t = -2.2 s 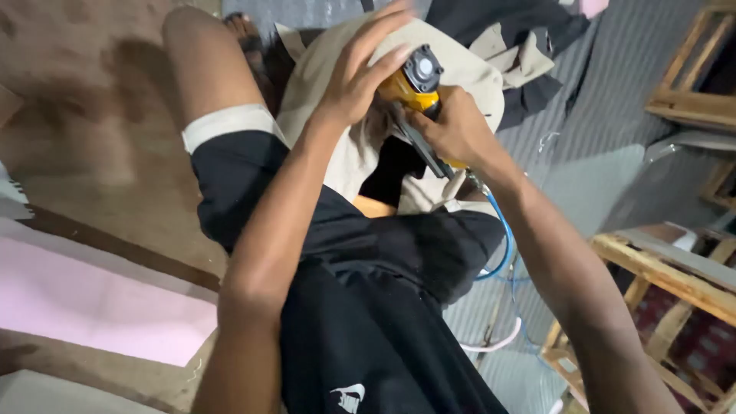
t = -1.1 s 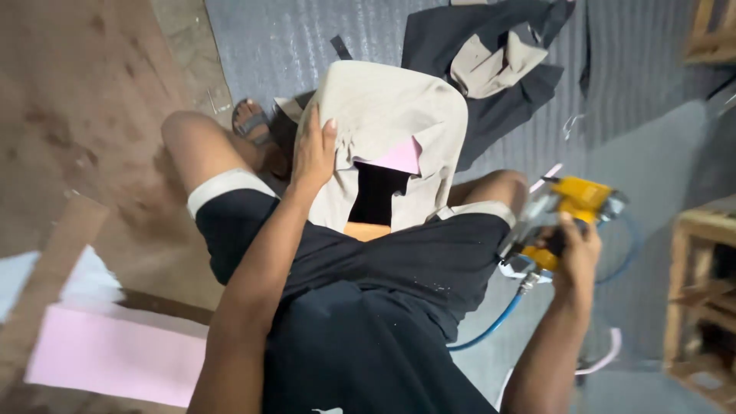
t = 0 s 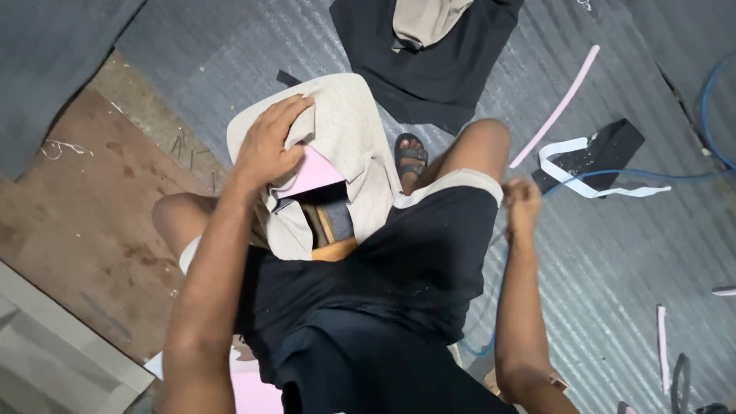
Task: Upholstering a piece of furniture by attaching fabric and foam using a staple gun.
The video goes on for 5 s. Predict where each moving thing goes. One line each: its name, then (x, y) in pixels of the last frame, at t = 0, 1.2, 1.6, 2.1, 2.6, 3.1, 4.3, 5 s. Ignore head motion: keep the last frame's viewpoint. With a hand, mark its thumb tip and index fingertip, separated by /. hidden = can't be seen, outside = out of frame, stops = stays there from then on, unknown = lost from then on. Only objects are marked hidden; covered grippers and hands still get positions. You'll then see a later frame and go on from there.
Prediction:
beige upholstery fabric cover: (324, 133) (317, 113) (288, 100) (284, 119) (282, 129) (278, 134) (276, 139) (284, 135)
left hand: (295, 142)/(307, 99) (297, 136)/(305, 88) (272, 136)/(286, 132) (275, 161)/(245, 123) (279, 179)/(285, 156) (290, 178)/(242, 156) (273, 180)/(273, 183) (275, 187)/(275, 193)
right hand: (515, 185)/(512, 183) (325, 153)/(328, 153) (310, 128)/(322, 86) (314, 140)/(309, 124) (298, 170)/(291, 162) (295, 176)/(295, 173) (276, 179)/(278, 181) (268, 188)/(275, 189)

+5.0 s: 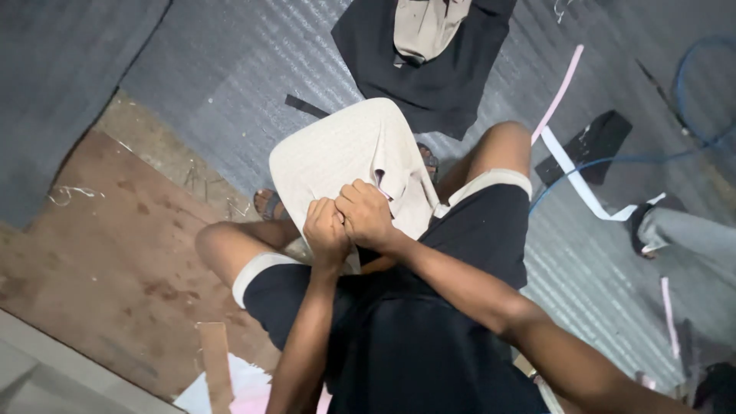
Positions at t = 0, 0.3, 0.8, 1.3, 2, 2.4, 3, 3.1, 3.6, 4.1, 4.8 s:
yellow pneumatic staple gun: hidden hidden hidden hidden hidden hidden (439, 236) (436, 234) (476, 206) (582, 134) (313, 190)
beige upholstery fabric cover: (345, 159) (336, 161) (341, 162) (340, 169) (344, 160) (342, 158) (315, 147) (306, 145) (341, 156) (308, 187) (276, 203)
left hand: (340, 208)/(338, 214) (340, 211)/(337, 218) (331, 216)/(335, 214) (333, 219)/(335, 218) (331, 192)/(278, 146) (328, 202)/(296, 155) (268, 207)/(229, 158) (258, 213)/(239, 166) (306, 205)/(248, 166) (319, 228)/(295, 199) (310, 234)/(310, 227)
right hand: (337, 210)/(344, 210) (334, 214)/(344, 215) (349, 214)/(348, 212) (347, 217)/(333, 197) (349, 218)/(342, 215) (350, 224)/(346, 224) (450, 258)/(456, 259) (445, 253)/(458, 247) (494, 225)/(492, 210) (586, 172)/(591, 142) (300, 211)/(310, 214)

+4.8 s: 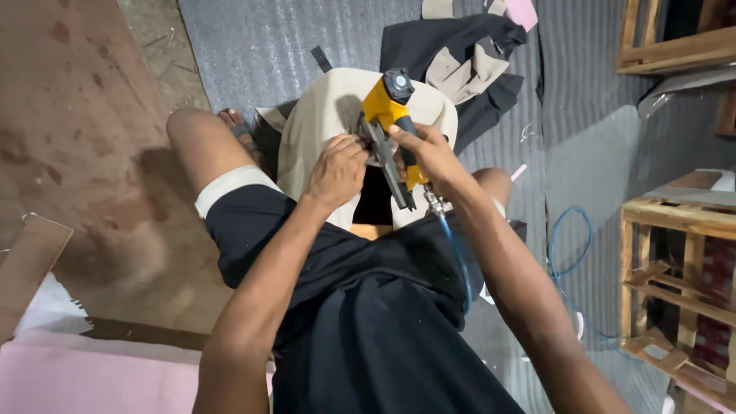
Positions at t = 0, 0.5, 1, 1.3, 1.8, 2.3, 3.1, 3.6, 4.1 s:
yellow pneumatic staple gun: (393, 124) (388, 135) (402, 125) (391, 145) (458, 167) (438, 150) (397, 146) (440, 155) (439, 149)
beige upholstery fabric cover: (351, 115) (353, 108) (352, 110) (352, 111) (391, 119) stops
left hand: (362, 161)/(366, 155) (361, 167)/(366, 161) (361, 172)/(362, 167) (359, 173)/(362, 169) (375, 158)/(374, 126) (378, 157)/(381, 144) (366, 169)/(371, 163) (374, 161)/(370, 153) (371, 157)/(383, 141)
right hand: (393, 130)/(388, 141) (379, 144)/(384, 155) (400, 130)/(400, 143) (380, 154)/(381, 160) (466, 172)/(458, 177) (443, 159)/(438, 163) (394, 155)/(392, 165) (451, 156)/(439, 175) (445, 156)/(435, 162)

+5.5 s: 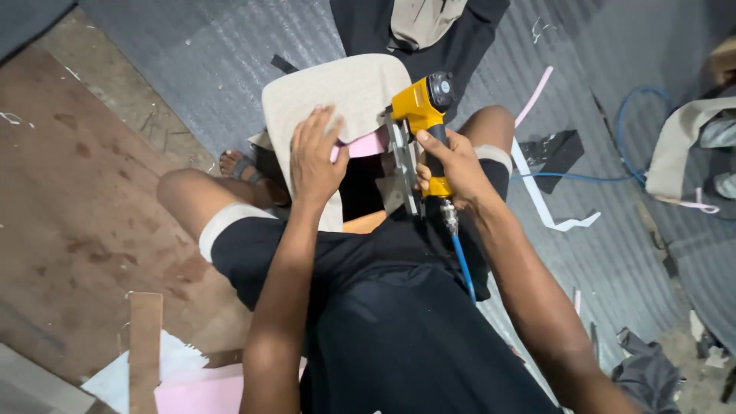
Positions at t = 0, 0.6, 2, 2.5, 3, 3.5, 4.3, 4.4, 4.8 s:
yellow pneumatic staple gun: (422, 129) (369, 138) (420, 126) (445, 119) (428, 118) (381, 126) (358, 125) (346, 128) (438, 121)
beige upholstery fabric cover: (343, 106) (329, 105) (339, 101) (337, 98) (338, 96) (329, 102) (331, 88) (329, 85) (343, 97)
left hand: (343, 146)/(338, 118) (338, 159)/(336, 153) (360, 147)/(357, 115) (346, 136)/(351, 112) (341, 134)/(352, 119) (346, 153)/(349, 141) (337, 154)/(339, 148) (337, 155)/(338, 149) (360, 138)/(346, 108)
right hand: (422, 132)/(418, 143) (366, 145)/(364, 159) (425, 131)/(416, 140) (448, 124)/(438, 131) (426, 129)/(417, 132) (379, 130)/(377, 146) (348, 140)/(357, 153) (341, 145)/(358, 149) (438, 129)/(430, 135)

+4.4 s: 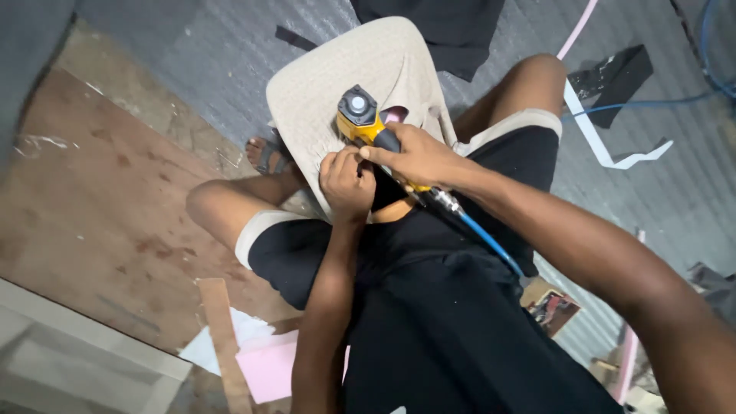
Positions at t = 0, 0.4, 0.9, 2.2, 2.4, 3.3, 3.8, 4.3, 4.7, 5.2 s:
yellow pneumatic staple gun: (368, 131) (470, 115) (435, 114) (489, 115) (510, 108) (416, 120) (398, 118) (471, 114) (470, 105) (445, 103)
beige upholstery fabric cover: (345, 83) (361, 97) (352, 90) (368, 73) (367, 79) (351, 91) (349, 80) (353, 88) stops
left hand: (363, 157)/(362, 151) (385, 137)/(366, 109) (377, 137)/(378, 127) (397, 124)/(370, 92) (399, 121)/(381, 81) (374, 145)/(377, 135) (376, 146)/(375, 134) (378, 138)/(349, 102) (382, 123)/(390, 99) (388, 133)/(389, 128)
right hand: (365, 152)/(384, 149) (471, 126)/(463, 130) (430, 130)/(421, 123) (491, 126)/(479, 127) (510, 117)/(500, 123) (410, 133)/(408, 142) (387, 137)/(390, 133) (472, 118)/(463, 126) (466, 115)/(457, 110) (438, 116)/(427, 108)

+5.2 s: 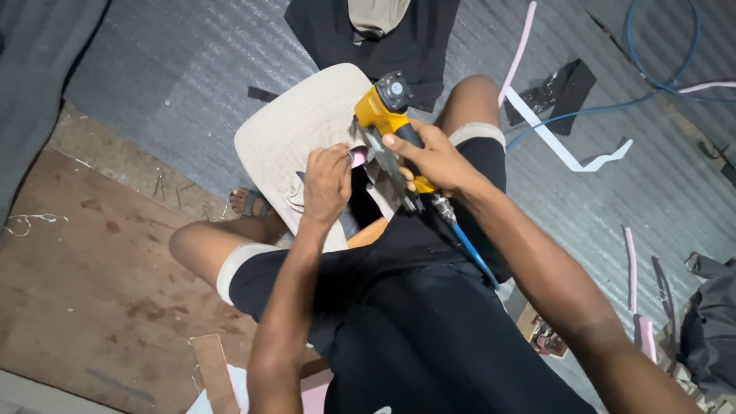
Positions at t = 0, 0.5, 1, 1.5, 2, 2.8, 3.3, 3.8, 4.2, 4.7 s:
yellow pneumatic staple gun: (391, 127) (370, 149) (405, 139) (430, 126) (446, 109) hidden hidden hidden hidden hidden
beige upholstery fabric cover: (313, 124) (312, 122) (318, 122) (323, 120) (327, 112) (335, 99) (333, 105) (333, 106) (337, 105) (344, 106)
left hand: (350, 163)/(350, 158) (350, 171)/(349, 168) (352, 172)/(349, 169) (354, 149)/(357, 131) (353, 151)/(350, 143) (349, 135)/(349, 116) (358, 135)/(355, 117) (359, 149)/(365, 137) (364, 148)/(363, 143) (388, 98)/(390, 53)
right hand: (386, 138)/(378, 134) (363, 161)/(361, 162) (403, 144)/(397, 153) (429, 135)/(422, 138) (441, 124)/(437, 123) (491, 140)/(491, 146) (366, 139)/(378, 125) (382, 152)/(387, 148) (376, 161)/(379, 156) (375, 169)/(377, 161)

